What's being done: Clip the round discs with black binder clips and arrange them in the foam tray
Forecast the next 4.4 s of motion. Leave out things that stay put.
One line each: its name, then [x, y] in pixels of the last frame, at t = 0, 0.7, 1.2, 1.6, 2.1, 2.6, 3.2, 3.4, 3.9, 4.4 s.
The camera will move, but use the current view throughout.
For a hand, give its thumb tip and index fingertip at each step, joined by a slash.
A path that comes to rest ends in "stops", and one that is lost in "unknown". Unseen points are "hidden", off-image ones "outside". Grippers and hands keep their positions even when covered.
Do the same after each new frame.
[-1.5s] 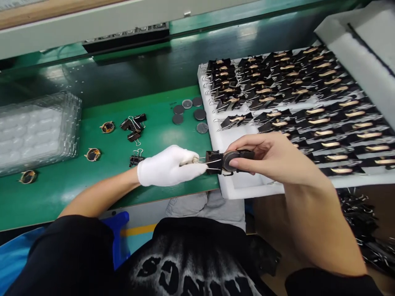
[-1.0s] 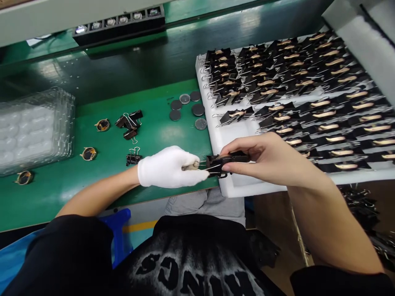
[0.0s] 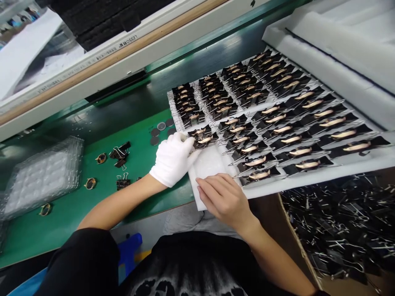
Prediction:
gold watch case: [101, 159] [101, 159] [105, 158] [107, 158] [110, 158] [126, 160] [134, 171] [137, 171] [144, 149] [137, 157]
dark round disc: [174, 147] [174, 147] [174, 147] [167, 149] [158, 153] [147, 157] [133, 169] [135, 171] [144, 149] [135, 157]
black binder clip: hidden hidden hidden hidden [137, 175] [137, 175] [139, 172] [140, 171] [142, 168] [137, 145]
left hand: [198, 150]/[189, 145] [188, 155]/[182, 152] [104, 156]/[105, 147] [116, 156]/[116, 146] [116, 160]/[110, 153] [120, 157]/[128, 152] [125, 169]/[137, 159] [138, 176]/[140, 160] [145, 178]/[134, 176] [120, 140]/[127, 157]
right hand: [201, 187]/[196, 182] [200, 189]/[198, 186] [185, 185]/[180, 178] [175, 155]/[172, 151] [166, 160]/[164, 155] [140, 157]/[147, 147] [130, 172]/[140, 161] [128, 176]/[138, 167] [137, 151]/[150, 147] [130, 157]/[139, 155]

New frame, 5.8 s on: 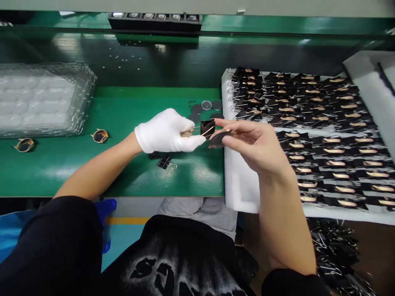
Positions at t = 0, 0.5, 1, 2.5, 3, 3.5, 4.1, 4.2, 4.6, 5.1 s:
gold watch case: [220, 138] [230, 129] [251, 118] [245, 144] [243, 156] [252, 153] [260, 151] [260, 152] [263, 151] [259, 154]
dark round disc: [220, 140] [231, 130] [253, 120] [246, 145] hidden hidden hidden hidden hidden hidden
black binder clip: [208, 127] [219, 132] [245, 128] [263, 142] [263, 149] [262, 155] [270, 152] [270, 152] [273, 151] [269, 153]
black binder clip: [159, 131] [159, 131] [171, 125] [223, 146] [225, 155] [235, 151] [243, 151] [244, 150] [248, 151] [244, 154]
left hand: [202, 141]/[176, 138] [212, 143]/[188, 147] [180, 128]/[159, 125] [215, 158]/[194, 154] [220, 161]/[204, 163] [239, 158]/[231, 152] [248, 157]/[243, 145] [245, 158]/[241, 145] [249, 157]/[242, 145] [234, 161]/[232, 141]
right hand: [220, 139]/[221, 134] [228, 130]/[229, 121] [256, 104]/[242, 116] [241, 150]/[239, 144] [237, 164]/[239, 157] [241, 193]/[250, 186] [232, 192]/[227, 191] [231, 192]/[227, 190] [230, 189]/[229, 189] [228, 191]/[229, 190]

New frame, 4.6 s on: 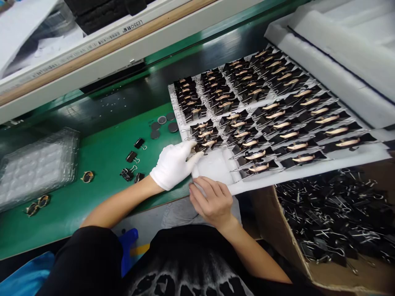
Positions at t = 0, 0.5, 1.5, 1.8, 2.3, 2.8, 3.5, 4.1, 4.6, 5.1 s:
gold watch case: [88, 177] [88, 177] [98, 168] [131, 150] [128, 151] [123, 152] [134, 156] [136, 132] [170, 173] [173, 198]
dark round disc: [155, 134] [155, 134] [155, 134] [153, 135] [149, 137] [145, 140] [144, 156] [146, 137] [177, 177] [181, 198]
black binder clip: [139, 143] [139, 143] [139, 143] [139, 143] [139, 143] [139, 143] [139, 143] [133, 138] [129, 210] [143, 186]
left hand: [200, 153]/[194, 144] [188, 161]/[180, 145] [110, 170]/[101, 153] [140, 153]/[125, 130] [137, 154]/[122, 132] [137, 154]/[114, 130] [146, 158]/[147, 159] [133, 134]/[128, 145] [116, 198]/[130, 215] [55, 276]/outside
right hand: [192, 187]/[191, 187] [194, 189]/[191, 187] [169, 183]/[172, 173] [155, 142]/[152, 139] [154, 141]/[156, 140] [139, 141]/[143, 135] [134, 160]/[142, 154] [139, 133]/[143, 133] [176, 175]/[173, 168] [179, 198]/[174, 191]

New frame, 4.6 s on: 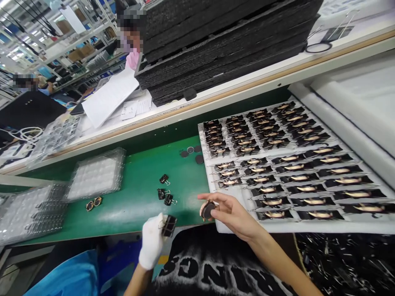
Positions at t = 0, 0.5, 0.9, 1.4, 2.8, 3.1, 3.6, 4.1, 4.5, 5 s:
gold watch case: [207, 210] [208, 227] [208, 216] [199, 226] [209, 227] [224, 199] [221, 201] [225, 203] [200, 207] [212, 208]
dark round disc: [209, 210] [209, 228] [208, 219] [198, 228] [208, 230] [223, 202] [221, 202] [209, 205] [199, 208] hidden
black binder clip: [169, 225] [183, 210] [195, 196] [201, 210] [207, 211] [207, 205] [215, 203] [226, 212] hidden hidden
black binder clip: [164, 178] [164, 178] [164, 178] [164, 178] [164, 178] [164, 178] [164, 178] [174, 183] [185, 188] [211, 196]
left hand: [162, 215]/[168, 229] [150, 261]/[135, 277] [183, 192]/[186, 209] [191, 215]/[187, 224] [204, 221]/[193, 221] [201, 212]/[194, 217] [209, 210]/[202, 217] [180, 184]/[172, 181] [177, 179]/[177, 185] [203, 179]/[207, 186]
right hand: [210, 211]/[207, 203] [211, 228]/[205, 220] [209, 218]/[206, 209] [199, 228]/[200, 218] [209, 229]/[206, 220] [226, 203]/[228, 194] [222, 202]/[224, 195] [227, 199]/[223, 197] [198, 209]/[197, 203] [205, 208]/[204, 202]

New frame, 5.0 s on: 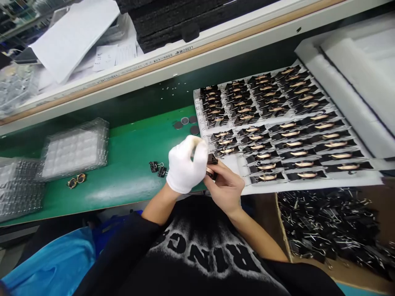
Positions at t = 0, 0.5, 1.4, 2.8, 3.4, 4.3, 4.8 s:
gold watch case: [210, 173] [205, 172] [213, 170] [218, 175] [237, 190] [231, 159] [227, 161]
black binder clip: hidden hidden hidden hidden [248, 188] [239, 157] [236, 161]
black binder clip: [211, 160] [205, 157] [197, 160] [207, 167] [220, 187] [221, 161] [220, 165]
left hand: [204, 139]/[206, 150] [206, 129]/[209, 136] [198, 125]/[194, 149] [204, 140]/[208, 161] [218, 190]/[211, 190] [216, 167]/[213, 164] [170, 185]/[157, 160]
right hand: [202, 174]/[202, 167] [198, 174]/[197, 167] [209, 172]/[209, 164] [211, 176]/[210, 171] [235, 197]/[229, 195] [224, 179]/[222, 176] [214, 180]/[213, 179]

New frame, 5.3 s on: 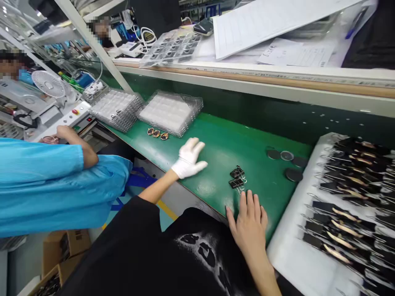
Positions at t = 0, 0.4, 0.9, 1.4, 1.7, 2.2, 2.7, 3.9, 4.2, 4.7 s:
gold watch case: [164, 136] [164, 136] [211, 148] [235, 145] [242, 147] [261, 156] [293, 158] [299, 160] stops
gold watch case: [157, 134] [157, 134] [203, 150] hidden hidden hidden hidden hidden [231, 146] hidden
gold watch case: [151, 132] [150, 130] [173, 133] [196, 136] [210, 138] stops
dark round disc: [293, 174] [293, 174] [293, 174] [293, 174] [292, 171] [290, 166] [307, 172] [303, 164] [305, 166] [293, 161]
left hand: [207, 161]/[203, 144] [148, 122]/[153, 127] [210, 154]/[208, 145] [236, 152]/[234, 142] [243, 155]/[237, 143] [262, 157]/[266, 156] [291, 160]/[295, 153] [292, 157]/[287, 159] [289, 157]/[285, 160] [289, 152]/[284, 159]
right hand: [229, 206]/[243, 190] [229, 205]/[242, 190] [230, 203]/[241, 188] [303, 199]/[298, 187] [291, 172]/[287, 165] [282, 162]/[290, 157] [295, 161]/[288, 169] [299, 164]/[315, 168] [299, 166]/[310, 162] [303, 170]/[292, 166]

